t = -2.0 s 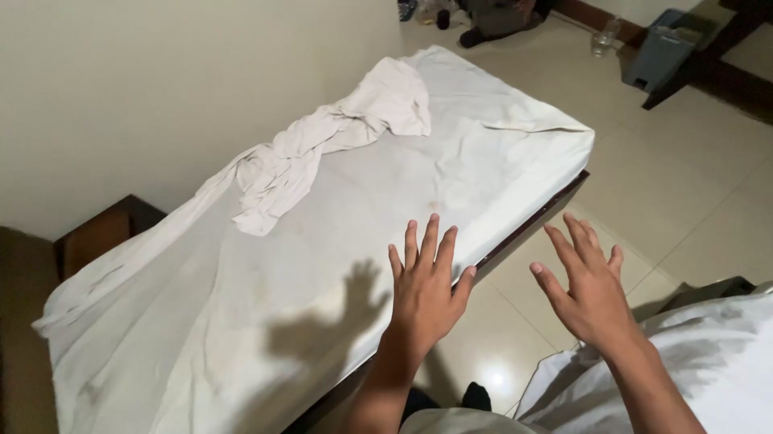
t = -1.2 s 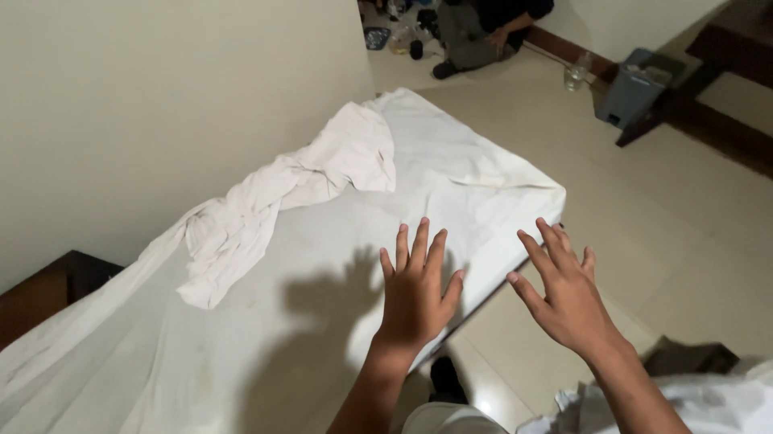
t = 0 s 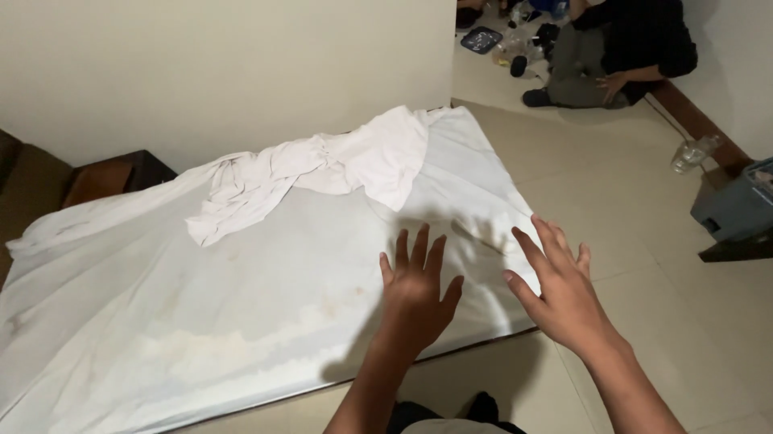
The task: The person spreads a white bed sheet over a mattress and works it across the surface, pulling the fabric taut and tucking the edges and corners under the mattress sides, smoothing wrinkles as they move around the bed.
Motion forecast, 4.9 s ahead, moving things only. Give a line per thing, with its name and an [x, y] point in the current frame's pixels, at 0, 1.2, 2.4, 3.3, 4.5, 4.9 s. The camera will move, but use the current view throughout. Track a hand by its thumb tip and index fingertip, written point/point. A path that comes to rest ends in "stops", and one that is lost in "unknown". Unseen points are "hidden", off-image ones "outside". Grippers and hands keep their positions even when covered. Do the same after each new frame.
left hand: [459, 284]/[442, 238] [473, 335]/[444, 290] [550, 314]/[516, 275] [556, 304]/[518, 271] [421, 280]/[400, 262] [419, 247]/[400, 228]
right hand: [509, 276]/[518, 236] [526, 319]/[528, 271] [603, 298]/[595, 246] [592, 284]/[578, 240] [444, 249]/[438, 222] [431, 229]/[427, 199]

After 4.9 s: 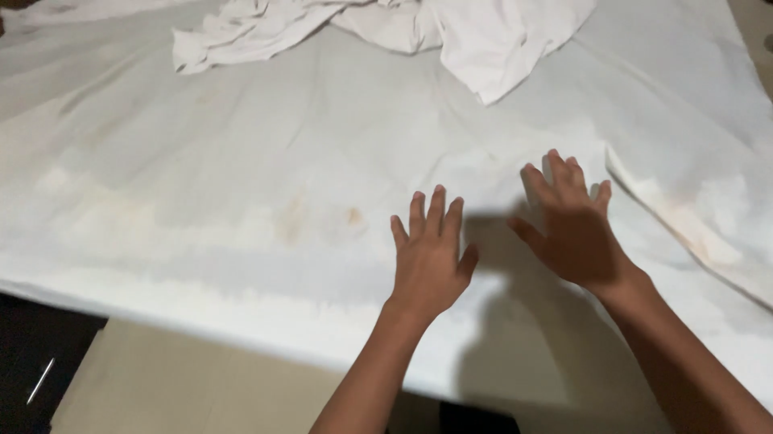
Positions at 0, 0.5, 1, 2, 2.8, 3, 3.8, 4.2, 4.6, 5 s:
white bed sheet: [417, 24] [417, 24] [417, 24] [424, 42] [452, 94] [462, 107] [488, 128] [490, 121] [492, 126] [511, 126]
left hand: [473, 249]/[454, 201] [456, 146]/[445, 99] [464, 165]/[468, 108] [446, 154]/[471, 115] [492, 224]/[503, 207] [516, 246]/[522, 226] [510, 256]/[519, 223] [514, 260]/[520, 227] [512, 269]/[525, 222] [504, 268]/[527, 237]
right hand: [511, 226]/[531, 170] [471, 148]/[491, 92] [460, 165]/[486, 106] [473, 190]/[483, 134] [556, 266]/[556, 201] [607, 280]/[577, 219] [603, 297]/[595, 225] [608, 304]/[593, 229] [608, 306]/[599, 233] [554, 303]/[628, 240]

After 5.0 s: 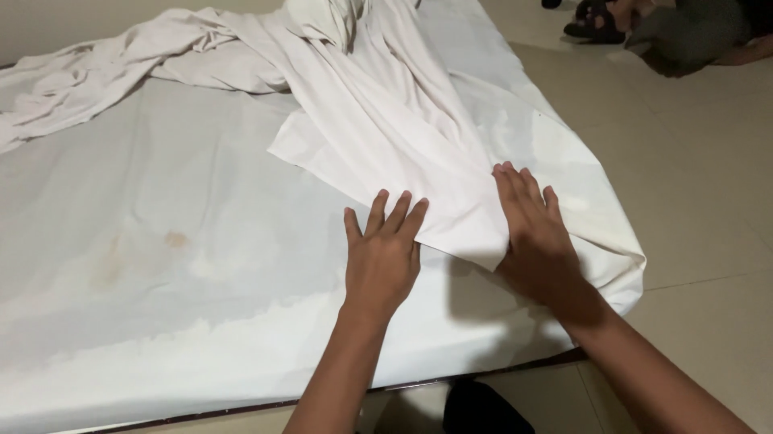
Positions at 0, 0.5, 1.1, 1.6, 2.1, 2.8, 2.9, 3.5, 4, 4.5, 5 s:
white bed sheet: [356, 87] [355, 91] [359, 99] [375, 113] [378, 111] [391, 107] [388, 103] [381, 90] [383, 88] [394, 102] [378, 115]
left hand: [412, 240]/[422, 201] [413, 231]/[423, 196] [408, 220]/[418, 189] [435, 224]/[449, 209] [459, 254]/[461, 216] [345, 199]/[342, 183] [349, 197]/[346, 193] [350, 183]/[347, 178] [368, 205]/[363, 170] [420, 240]/[415, 221] [494, 279]/[488, 260]
right hand: [468, 256]/[503, 169] [505, 239]/[488, 158] [510, 192]/[468, 164] [544, 234]/[498, 178] [554, 246]/[510, 193] [393, 217]/[395, 167] [375, 216]/[379, 167] [381, 169]/[383, 170] [406, 196]/[384, 145] [465, 220]/[449, 166] [542, 244]/[510, 192]

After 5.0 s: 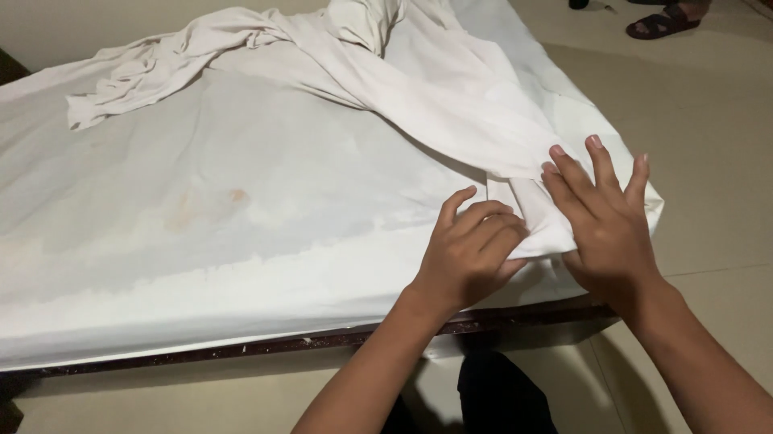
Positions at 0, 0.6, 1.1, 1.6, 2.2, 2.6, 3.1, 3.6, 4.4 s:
white bed sheet: [423, 90] [436, 105] [430, 99] [435, 101] [444, 99] [430, 102] [441, 106] [474, 107] [475, 106]
left hand: [524, 255]/[520, 233] [526, 229]/[521, 212] [515, 204]/[516, 173] [480, 209]/[488, 193] [540, 263]/[538, 179] [503, 224]/[494, 211] [555, 243]/[564, 212] [579, 268]/[600, 224] [482, 245]/[488, 208]
right hand: [576, 226]/[547, 171] [596, 228]/[615, 186] [586, 181]/[594, 169] [535, 265]/[571, 183] [616, 205]/[595, 204] [589, 264]/[596, 241] [680, 190]/[677, 197] [745, 232]/[745, 210] [511, 253]/[512, 210]

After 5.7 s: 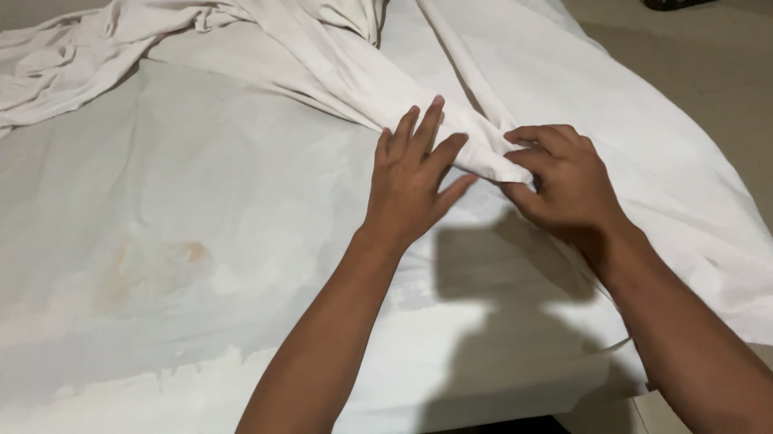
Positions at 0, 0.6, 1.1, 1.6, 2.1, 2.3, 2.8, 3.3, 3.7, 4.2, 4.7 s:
white bed sheet: [471, 84] [469, 95] [456, 104] [466, 106] [464, 104] [451, 102] [464, 143] [425, 191] [409, 210] [451, 191] [479, 201]
left hand: [471, 178]/[462, 137] [450, 175]/[481, 130] [441, 197]/[464, 145] [392, 181]/[426, 140] [394, 195]/[443, 130] [387, 199]/[434, 146] [379, 265]/[418, 200] [335, 361]/[361, 281] [291, 400]/[313, 329] [499, 344]/[490, 290] [497, 313]/[511, 292]
right hand: [509, 187]/[509, 161] [483, 209]/[479, 185] [474, 218]/[464, 188] [530, 200]/[504, 158] [503, 204]/[476, 153] [497, 202]/[465, 157] [528, 251]/[501, 196] [555, 283]/[533, 234] [566, 278]/[550, 253] [573, 282]/[569, 264] [593, 301]/[587, 275]

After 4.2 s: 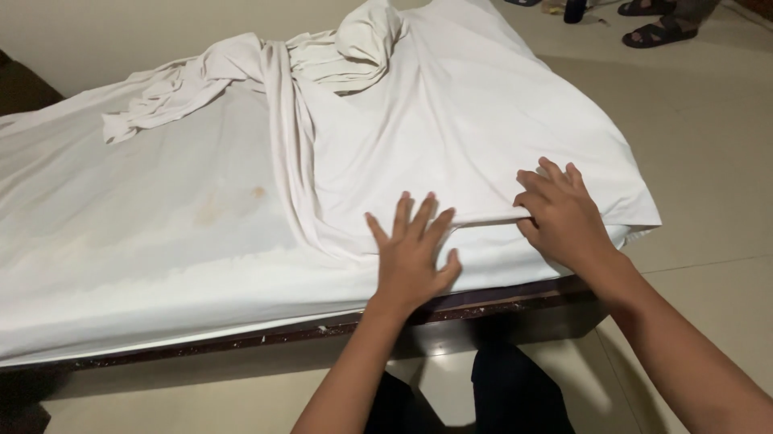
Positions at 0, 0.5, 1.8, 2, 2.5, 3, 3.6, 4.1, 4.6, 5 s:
white bed sheet: [417, 133] [426, 136] [411, 159] [417, 156] [412, 159] [405, 163] [420, 155] [395, 160] [386, 160] [360, 136]
left hand: [454, 252]/[450, 213] [461, 239]/[468, 218] [506, 281]/[516, 260] [509, 273]/[520, 260] [494, 282]/[496, 261] [483, 298]/[487, 277] [451, 286]/[459, 265] [409, 292]/[408, 269] [400, 300]/[396, 283] [335, 216]/[327, 204]
right hand: [523, 220]/[521, 206] [539, 237]/[533, 214] [596, 264]/[590, 246] [616, 254]/[608, 250] [603, 245]/[590, 247] [594, 262]/[578, 269] [494, 288]/[492, 257] [491, 284]/[489, 273] [480, 287]/[474, 267] [414, 216]/[417, 206]

